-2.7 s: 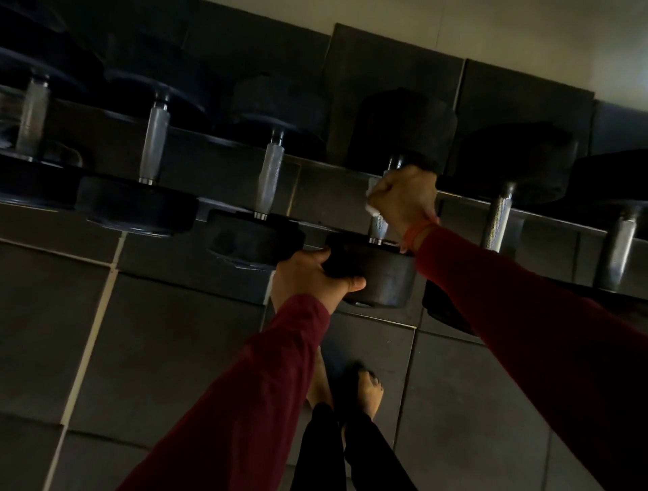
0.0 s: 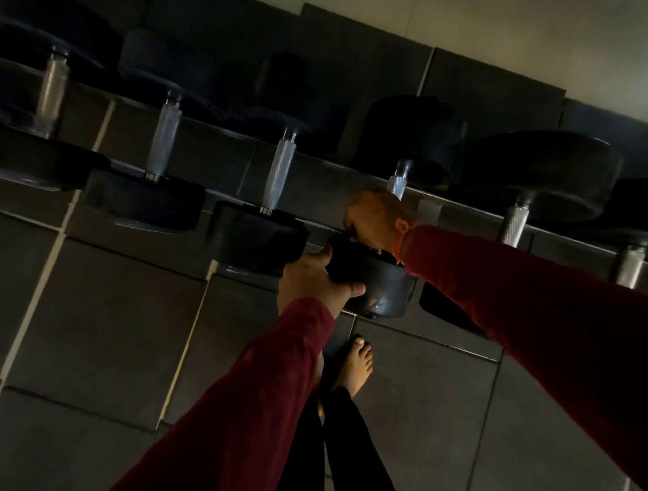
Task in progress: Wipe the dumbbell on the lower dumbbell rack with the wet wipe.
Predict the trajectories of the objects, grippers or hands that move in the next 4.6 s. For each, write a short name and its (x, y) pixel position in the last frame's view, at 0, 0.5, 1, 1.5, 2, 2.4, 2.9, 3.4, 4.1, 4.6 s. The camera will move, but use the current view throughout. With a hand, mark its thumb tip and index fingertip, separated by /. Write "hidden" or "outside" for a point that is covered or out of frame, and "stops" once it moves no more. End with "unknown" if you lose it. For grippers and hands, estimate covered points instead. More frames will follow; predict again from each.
white wet wipe: hidden (386, 240) (387, 241) (387, 232) (387, 236) (405, 180) (409, 184) (408, 185) (393, 175) (379, 179)
right hand: (351, 241)/(358, 236) (392, 234)/(389, 234) (395, 241)/(394, 238) (397, 233)/(395, 228) (388, 239)/(391, 233) (407, 173)/(412, 184) (408, 184)/(411, 187) (413, 182)/(413, 189) (396, 177)/(399, 171) (381, 182)/(380, 174)

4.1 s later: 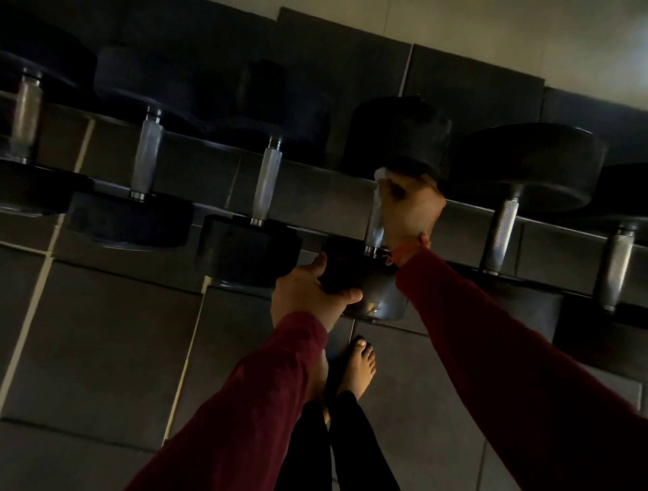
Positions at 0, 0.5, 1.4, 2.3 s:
white wet wipe: (382, 177) (368, 182) (399, 189) (384, 219)
right hand: (386, 179)/(388, 173) (370, 185)/(369, 176) (395, 184)/(396, 190) (383, 206)/(392, 209)

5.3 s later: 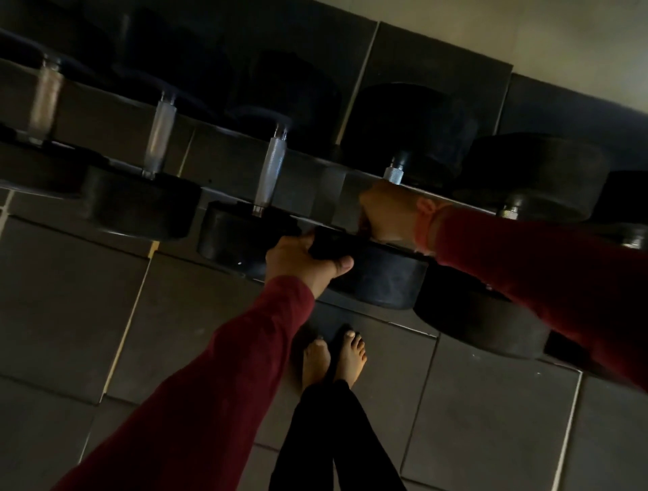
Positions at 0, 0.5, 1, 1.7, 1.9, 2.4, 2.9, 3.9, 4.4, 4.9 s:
white wet wipe: hidden hidden hidden hidden (381, 233) (389, 227) (390, 225) (380, 224) (397, 174) (402, 176)

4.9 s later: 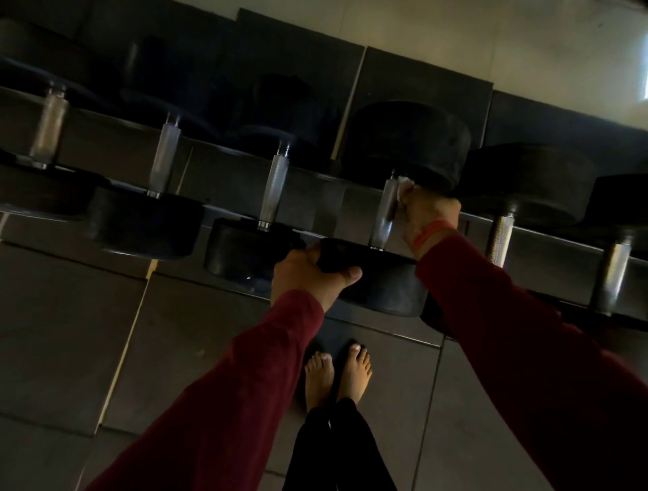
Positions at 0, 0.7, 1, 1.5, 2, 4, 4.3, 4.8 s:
white wet wipe: (403, 187) (387, 186) (385, 183) (402, 195) (393, 193) hidden hidden (491, 279)
left hand: (358, 269)/(338, 256) (357, 271)/(338, 256) (359, 270)/(338, 257) (357, 269)/(336, 254) (360, 268)/(336, 254) (508, 323)/(462, 295) (511, 325)/(466, 297) (511, 324)/(461, 294)
right hand: (405, 181)/(409, 192) (388, 181)/(391, 179) (388, 186)/(382, 184) (402, 195)/(406, 200) (409, 184)/(411, 196) (505, 283)/(493, 286) (470, 272)/(466, 274) (503, 272)/(498, 276)

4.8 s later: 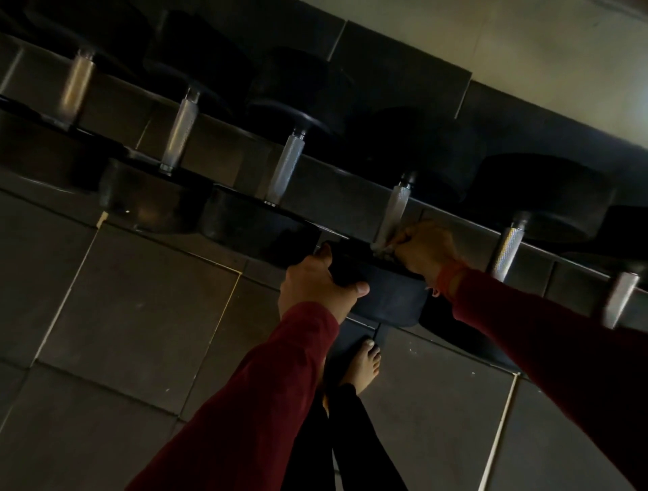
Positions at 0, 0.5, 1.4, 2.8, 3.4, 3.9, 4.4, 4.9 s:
white wet wipe: (384, 249) (386, 248) (383, 245) (414, 197) (400, 189) (408, 211) (409, 213) (402, 213)
right hand: (394, 242)/(391, 247) (398, 245)/(398, 246) (385, 251)/(384, 243) (421, 194)/(423, 199) (402, 182)/(403, 197) (405, 216)/(403, 216) (409, 215)/(410, 214) (399, 203)/(405, 210)

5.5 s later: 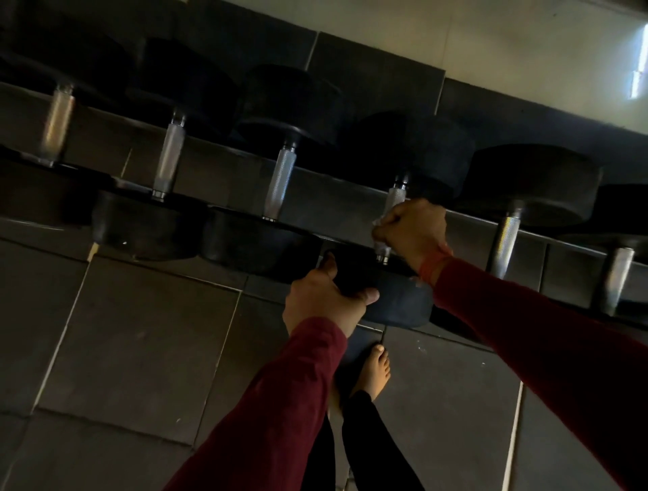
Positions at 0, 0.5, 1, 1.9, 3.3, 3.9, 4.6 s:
white wet wipe: (380, 233) (442, 235) (499, 282) hidden (503, 278) (506, 270) (515, 224)
left hand: (378, 288)/(336, 253) (417, 294)/(406, 262) (518, 322)/(467, 288) (525, 322)/(470, 287) (526, 321)/(473, 289) (524, 322)/(469, 286) (523, 321)/(469, 286)
right hand: (375, 227)/(381, 227) (439, 229)/(442, 222) (498, 280)/(502, 277) (491, 261)/(494, 257) (510, 269)/(509, 268) (507, 266)/(512, 264) (522, 227)/(519, 228)

